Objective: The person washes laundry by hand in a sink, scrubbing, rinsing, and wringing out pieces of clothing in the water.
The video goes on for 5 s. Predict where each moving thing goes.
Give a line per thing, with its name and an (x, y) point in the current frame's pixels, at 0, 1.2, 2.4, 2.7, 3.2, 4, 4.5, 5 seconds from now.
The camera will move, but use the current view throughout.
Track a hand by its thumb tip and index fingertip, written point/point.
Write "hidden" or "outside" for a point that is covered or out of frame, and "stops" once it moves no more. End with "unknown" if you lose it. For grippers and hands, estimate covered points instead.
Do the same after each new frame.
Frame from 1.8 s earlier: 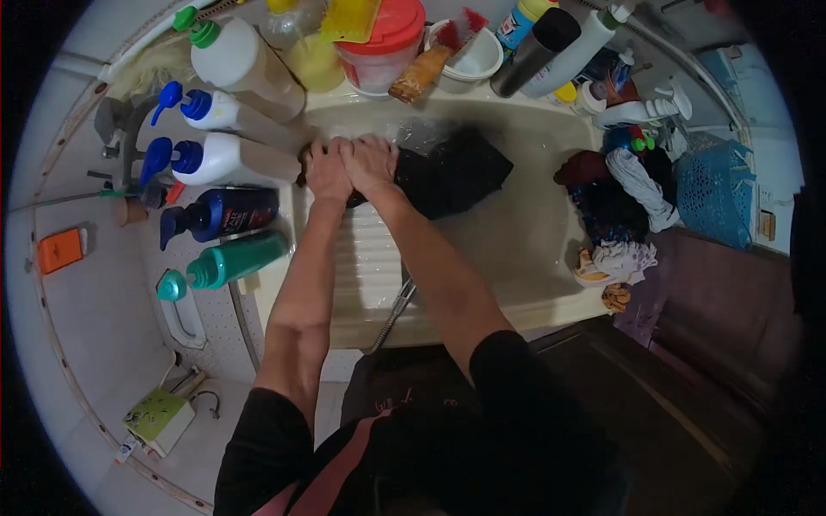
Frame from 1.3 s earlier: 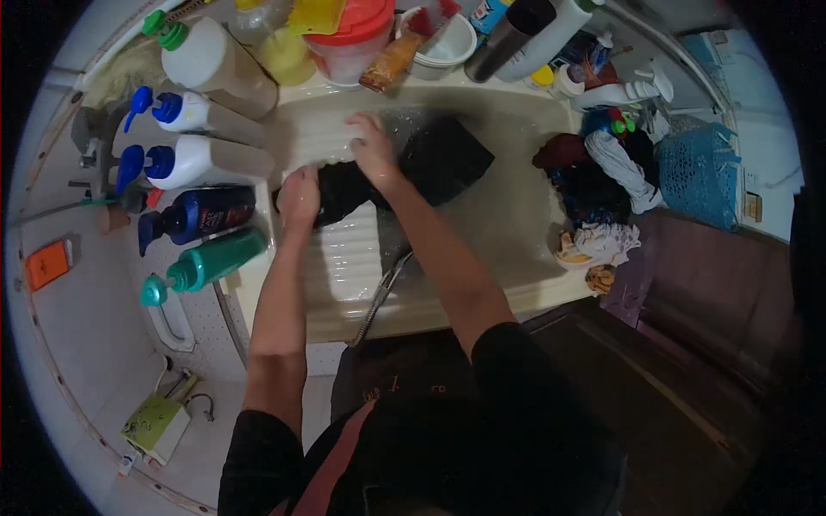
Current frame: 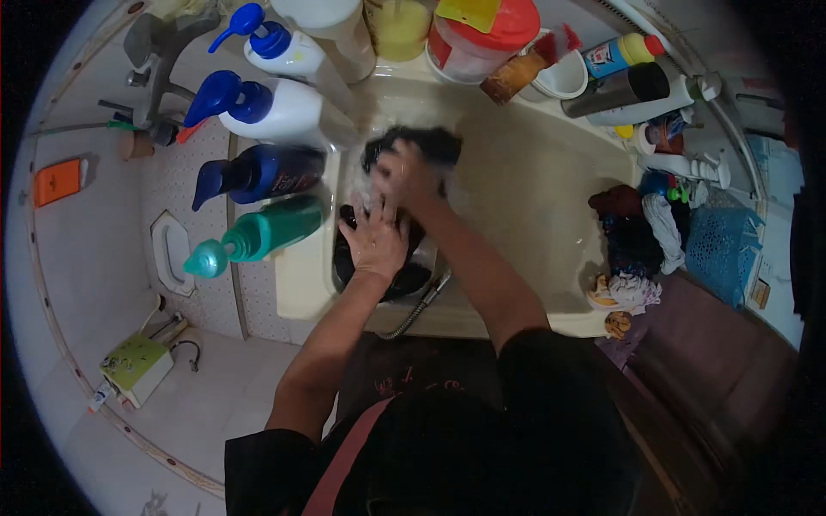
black trousers with white piping: (400, 213) (393, 249) (480, 214) (485, 213) (484, 223) (474, 230) (467, 224) (477, 225)
left hand: (396, 227)/(384, 195) (382, 236)/(379, 215) (498, 179)/(484, 157) (487, 184)/(477, 161) (486, 191)/(482, 167) (480, 195)/(480, 172) (480, 169)/(473, 167) (480, 170)/(489, 161)
right hand: (376, 183)/(382, 174) (386, 245)/(396, 230) (542, 203)/(554, 197) (602, 202)/(595, 195) (628, 199)/(615, 190) (627, 202)/(623, 182) (503, 207)/(510, 195) (457, 198)/(468, 187)

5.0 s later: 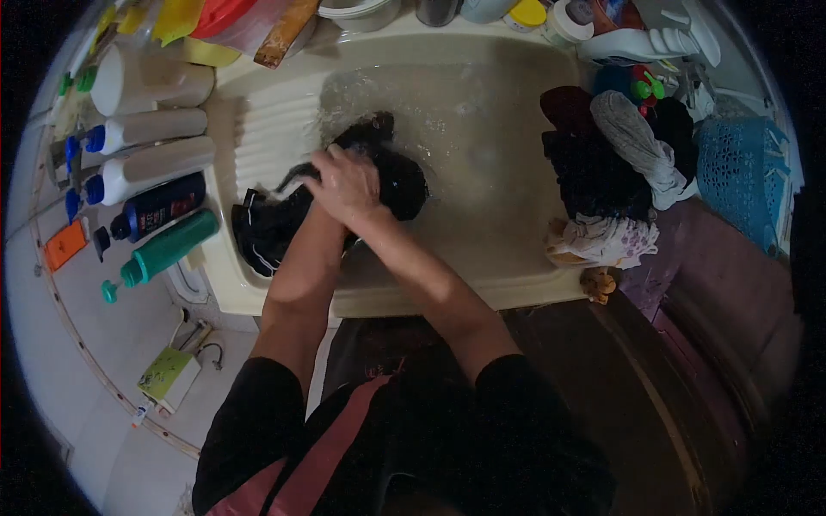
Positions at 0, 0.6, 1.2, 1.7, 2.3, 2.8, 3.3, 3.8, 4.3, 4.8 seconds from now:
black trousers with white piping: (359, 191) (379, 160) (366, 177) (276, 486) outside (414, 164) (419, 148) (402, 192) (427, 216) hidden
left hand: (352, 128)/(370, 114) (362, 115)/(357, 92) (327, 136)/(314, 112) unknown
right hand: (310, 172)/(328, 155) (425, 138)/(450, 112) (469, 172)/(476, 139) unknown

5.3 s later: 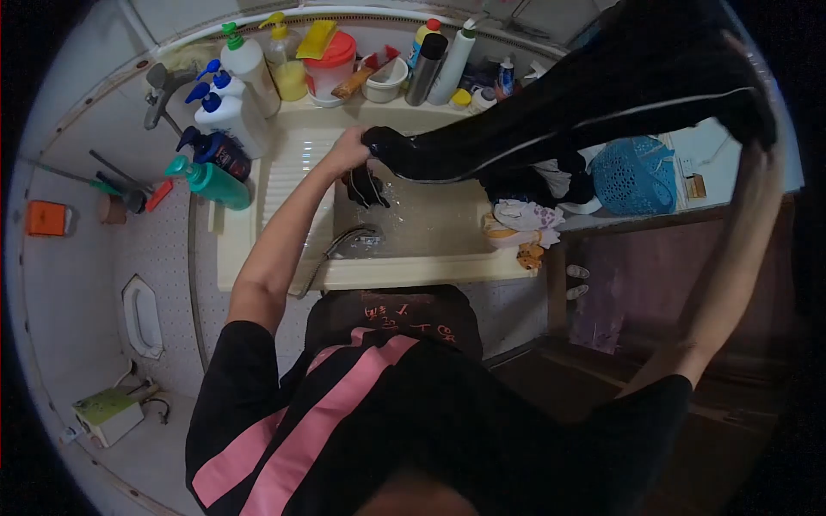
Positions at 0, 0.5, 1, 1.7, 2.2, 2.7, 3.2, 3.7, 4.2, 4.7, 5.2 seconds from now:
black trousers with white piping: (568, 110) (407, 169) (386, 188) (400, 164) (396, 187) (409, 192) (396, 166) (400, 182) (457, 145) (432, 193) (373, 160)
left hand: (376, 148)/(381, 139) (420, 146)/(412, 108) (344, 149)/(352, 166) (376, 139)/(416, 130) (393, 172)/(432, 170) (407, 212)/(401, 211) (373, 159)/(399, 149) (408, 209)/(384, 196) (449, 176)/(422, 168) (454, 141)/(459, 148) (301, 170)/(313, 159)
right hand: (716, 73)/(703, 61) (420, 163)/(417, 156) (407, 173)/(388, 171) (451, 177)/(447, 166) (431, 147)/(422, 145) (409, 121)/(405, 131) (438, 129)/(424, 123) (388, 134)/(395, 129) (506, 92)/(488, 96) (522, 93)/(492, 98) (432, 123)/(430, 131)

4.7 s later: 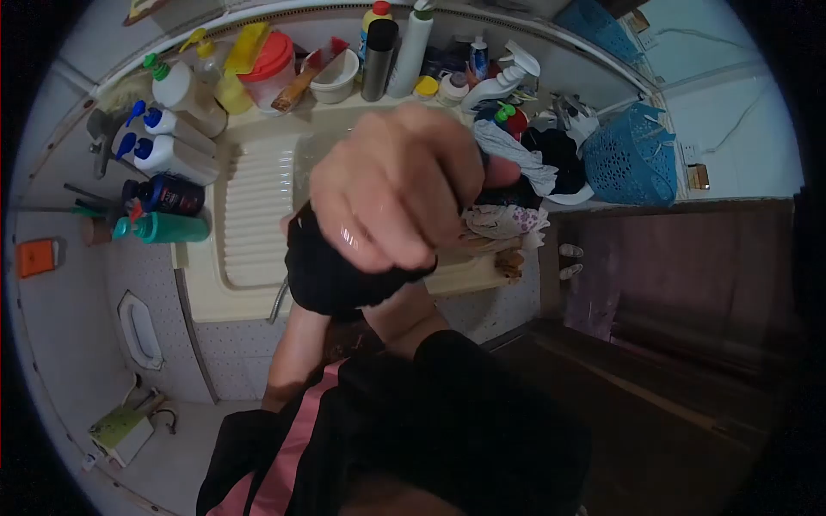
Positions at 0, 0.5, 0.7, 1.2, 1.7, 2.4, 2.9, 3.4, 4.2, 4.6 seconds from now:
black trousers with white piping: (348, 271) (316, 190) (302, 211) (260, 221) (263, 224) (444, 237) (506, 196) stops
black drawstring garment: (559, 157) (559, 157) (559, 157) (559, 157) (559, 157) (559, 157) (559, 157) (561, 156) (476, 222) (354, 218)
left hand: (373, 199)/(387, 198) (243, 206)/(254, 191) (234, 202)/(243, 190) (253, 238)/(253, 228) (264, 241)/(262, 231) (375, 201)/(388, 210) (489, 177)/(483, 183) (430, 191)/(423, 196) (369, 168)/(384, 159) (329, 181)/(312, 159)
right hand: (460, 131)/(415, 140) (372, 142)/(370, 153) (355, 175)/(356, 184) (243, 195)/(254, 204) (245, 189)/(252, 195) (515, 231)/(529, 208) (581, 196)/(575, 196) (570, 158)/(580, 154) (538, 238)/(540, 178) (392, 205)/(397, 194)

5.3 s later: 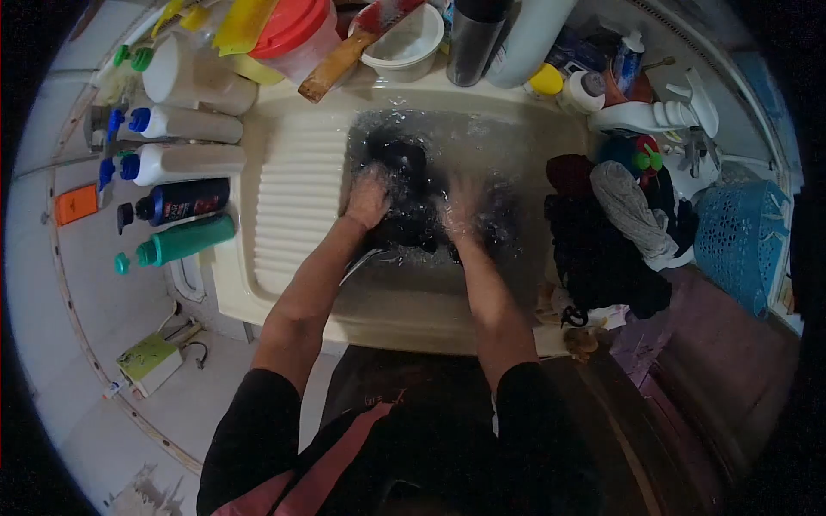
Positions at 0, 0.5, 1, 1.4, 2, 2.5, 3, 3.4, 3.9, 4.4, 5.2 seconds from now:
black drawstring garment: (416, 200) (309, 189) (321, 187) (315, 209) (327, 222) (327, 220) (326, 187) (297, 223) (305, 251) (309, 238) (275, 260)
left hand: (383, 196)/(387, 182) (259, 179)/(266, 156) (297, 170)/(292, 175) (271, 217)/(274, 204) (283, 237)/(282, 225) (280, 240)/(279, 229) (260, 191)/(268, 198) (311, 247)/(269, 209) (315, 242)/(293, 205) (315, 233)/(292, 204) (263, 215)/(271, 198)
right hand: (443, 198)/(451, 168) (332, 144)/(349, 147) (289, 162)/(304, 164) (278, 233)/(291, 221) (287, 234)/(292, 228) (283, 234)/(291, 232) (367, 172)/(378, 170) (278, 172)/(298, 141) (282, 268)/(287, 248) (274, 257)/(286, 239) (277, 240)/(292, 224)

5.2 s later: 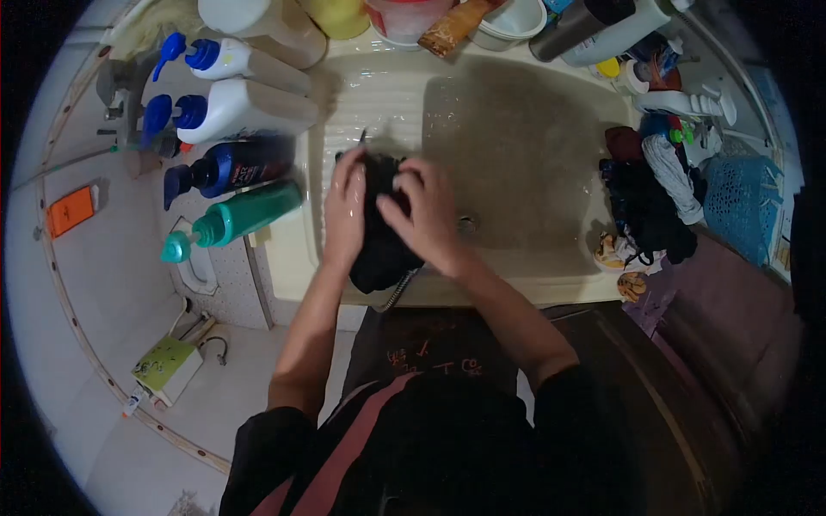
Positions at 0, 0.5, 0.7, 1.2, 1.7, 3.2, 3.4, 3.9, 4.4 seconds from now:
black drawstring garment: (381, 222) (382, 204) (385, 188) (509, 180) (504, 178) (518, 201) (495, 207) (727, 219) hidden
left hand: (369, 172)/(370, 154) (350, 159)/(349, 164) (352, 128)/(352, 139) (518, 127)/(497, 101) (501, 126)/(488, 122) (522, 221)/(533, 166) (493, 273)/(499, 221) (461, 221)/(417, 150) (443, 168)/(478, 168)
right hand: (383, 199)/(396, 182) (360, 153)/(369, 153) (380, 108)/(385, 119) (543, 142)/(546, 147) (515, 138)/(514, 124) (554, 193)/(543, 183) (521, 197)/(520, 189) unknown

